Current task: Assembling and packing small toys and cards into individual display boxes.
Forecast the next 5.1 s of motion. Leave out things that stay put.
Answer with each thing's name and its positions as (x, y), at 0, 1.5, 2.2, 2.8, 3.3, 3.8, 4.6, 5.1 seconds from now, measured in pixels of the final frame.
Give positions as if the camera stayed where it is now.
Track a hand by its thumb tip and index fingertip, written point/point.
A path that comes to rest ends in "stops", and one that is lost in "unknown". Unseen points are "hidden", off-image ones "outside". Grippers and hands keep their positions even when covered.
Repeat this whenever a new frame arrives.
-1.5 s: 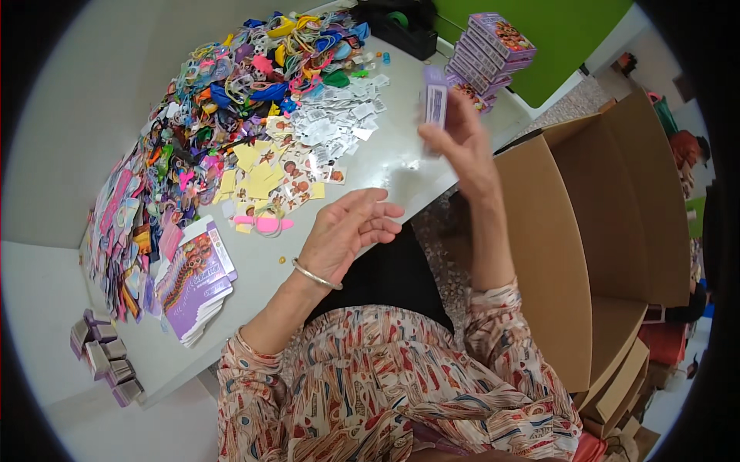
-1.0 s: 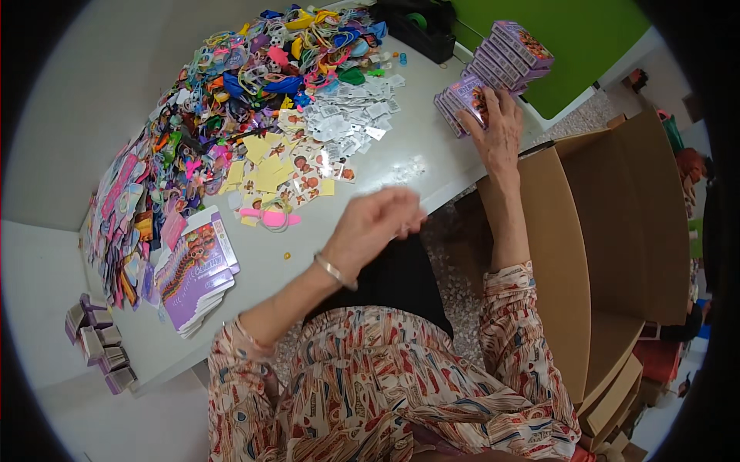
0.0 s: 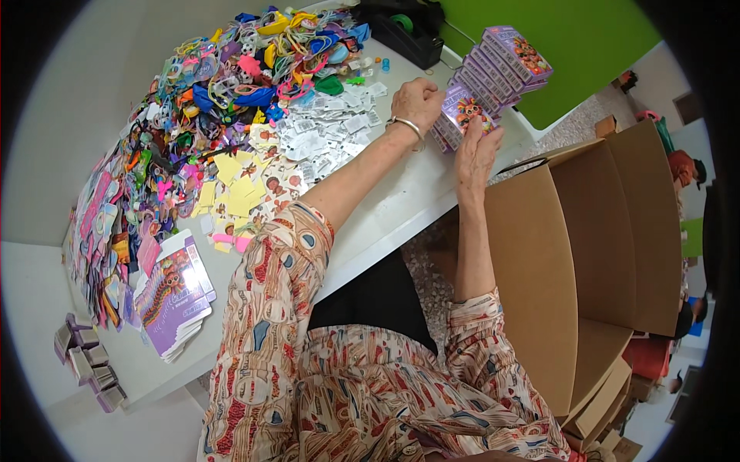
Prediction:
purple toy box: (519, 53) (519, 53) (519, 53) (519, 53) (519, 53) (512, 48) (480, 75) (477, 80)
purple toy box: hidden hidden hidden hidden hidden (498, 62) (467, 92) (474, 94)
left hand: (445, 95)/(434, 94) (462, 56)/(462, 68) (467, 71)/(464, 69) (457, 66)/(442, 60) (427, 85)/(410, 67) (506, 55)/(488, 40) (457, 79)/(448, 69) (460, 79)/(447, 74)
right hand: (477, 114)/(491, 124) (549, 63)/(527, 67) (540, 65)/(510, 62) (543, 61)/(521, 63) (569, 73)/(553, 70) (545, 57)/(525, 62) (500, 83)/(513, 82) (464, 118)/(522, 110)

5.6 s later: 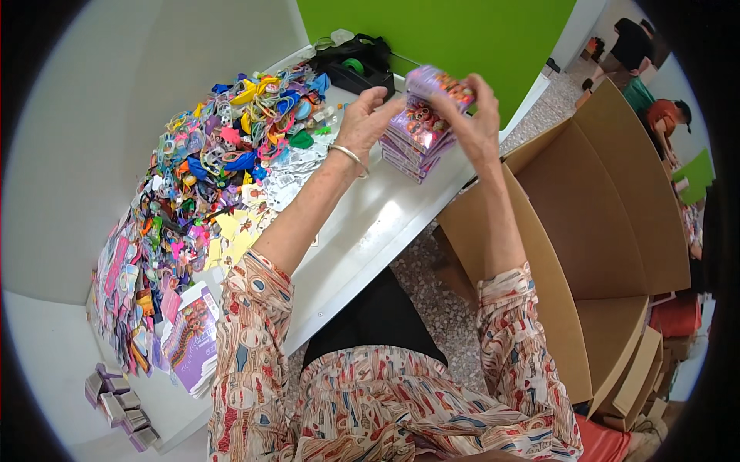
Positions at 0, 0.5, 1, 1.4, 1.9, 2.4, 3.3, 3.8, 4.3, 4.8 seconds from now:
left hand: (405, 100)/(396, 95) (380, 135)/(373, 133) (424, 180)/(413, 170) (426, 182)/(409, 159) (446, 193)/(410, 163) (446, 190)/(404, 166) (454, 200)/(422, 152) (444, 202)/(413, 157) (448, 204)/(423, 165) (443, 215)/(424, 180)
right hand: (429, 101)/(465, 76) (441, 86)/(468, 67) (430, 144)/(433, 114) (435, 139)/(438, 110) (437, 139)/(440, 110) (438, 140)/(441, 111) (437, 143)/(439, 114) (434, 123)/(450, 87) (430, 137)/(445, 100) (430, 144)/(443, 117)

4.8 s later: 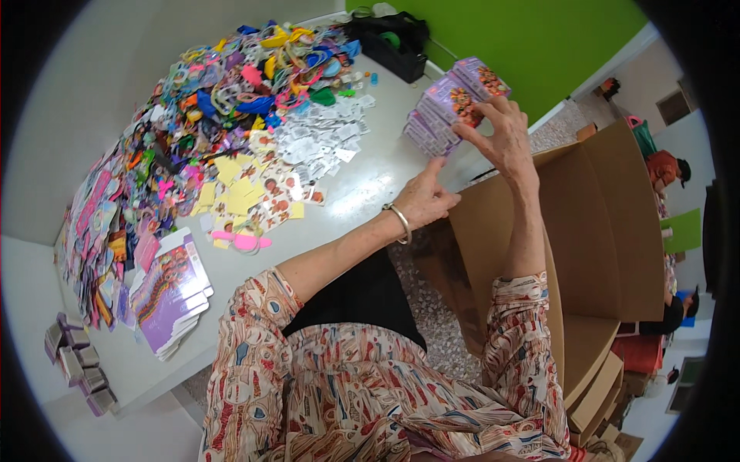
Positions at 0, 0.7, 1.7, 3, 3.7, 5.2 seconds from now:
purple toy box: (457, 102) (457, 102) (450, 116) (446, 133) (460, 104) (459, 106)
left hand: (458, 200)/(442, 164) (191, 234)/(186, 217) (421, 95)/(435, 114) (418, 134)/(429, 134) (429, 107)/(424, 107) (445, 78)/(443, 79)
right hand: (460, 130)/(477, 109) (388, 205)/(396, 168) (445, 145)/(466, 108) (443, 168)/(461, 121) (453, 125)/(479, 99) (478, 101)/(488, 79)

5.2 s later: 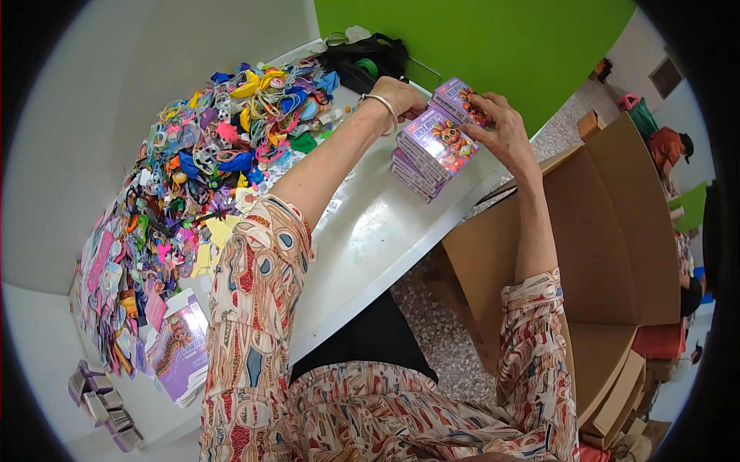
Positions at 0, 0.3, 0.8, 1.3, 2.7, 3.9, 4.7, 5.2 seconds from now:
purple toy carton with white flaps: (180, 344) (180, 344) (180, 344) (180, 344) (190, 327) (299, 327) (316, 339) (319, 343)
left hand: (426, 105)/(425, 106) (428, 104)/(427, 106) (420, 104)/(424, 101) (386, 99)/(385, 88) (179, 304)/(168, 308) (273, 328)/(276, 306) (297, 339)/(284, 301) (283, 324)/(287, 309)
right hand: (464, 127)/(473, 98) (466, 126)/(474, 98) (465, 127)/(475, 100) (463, 126)/(475, 97) (251, 368)/(241, 326) (293, 343)/(282, 311) (306, 348)/(294, 315) (311, 359)/(300, 325)

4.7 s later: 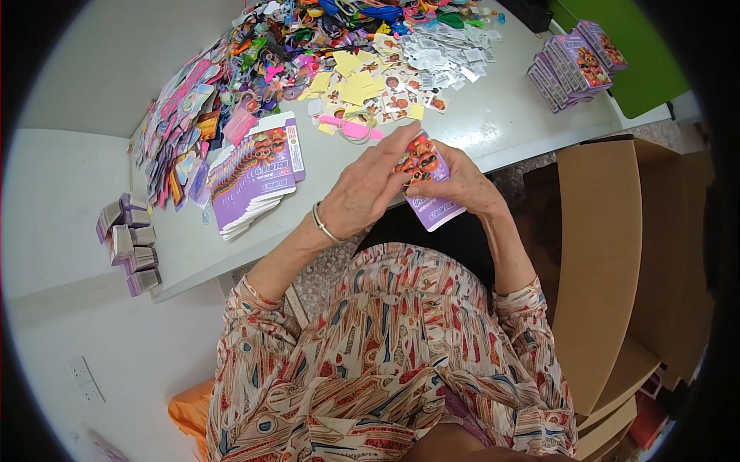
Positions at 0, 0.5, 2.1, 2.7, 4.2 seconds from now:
purple toy carton with white flaps: (427, 181) (426, 190) (456, 155) (488, 130) (424, 155)
left hand: (408, 173)/(414, 125) (396, 155)/(402, 146) (428, 159)/(440, 154) (385, 115)/(377, 97) (373, 113)/(372, 96)
right hand: (409, 191)/(404, 158) (410, 205)/(406, 171) (431, 194)/(453, 128) (485, 158)/(507, 114) (431, 187)/(443, 133)

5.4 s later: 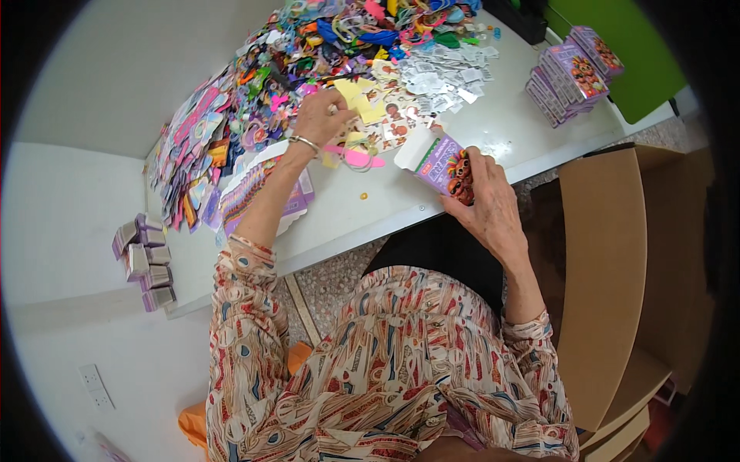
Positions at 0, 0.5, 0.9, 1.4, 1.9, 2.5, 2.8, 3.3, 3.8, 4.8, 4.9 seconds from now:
purple toy carton with white flaps: (447, 169) (472, 164) (470, 162) (469, 160) (473, 152) (469, 135) (468, 134) (460, 136) (455, 141) (452, 124) (459, 127)
green picture card: (427, 155) (452, 149) (453, 148) hidden hidden hidden hidden hidden hidden (440, 105) (447, 107)
small yellow-backed sticker: (350, 118) (419, 77) (425, 89) (423, 92) (412, 66) (390, 80) (402, 81) (427, 112) hidden hidden hidden
left hand: (355, 113)/(341, 109) (425, 70)/(417, 64) (425, 82)/(416, 70) (425, 84)/(419, 68) (411, 55)/(409, 57) (398, 67)/(394, 73) (412, 69)/(407, 75) (437, 97)/(435, 103) (453, 104)/(454, 96) (314, 90)/(304, 88) (321, 92)/(305, 86)
right hand: (451, 198)/(472, 150) (473, 196)/(499, 150) (472, 196)/(497, 149) (471, 194)/(496, 151) (472, 184)/(499, 144) (470, 170)/(495, 129) (470, 168)/(494, 128) (462, 168)/(485, 125) (455, 173)/(479, 132) (442, 153)/(475, 112) (447, 155)/(480, 113)

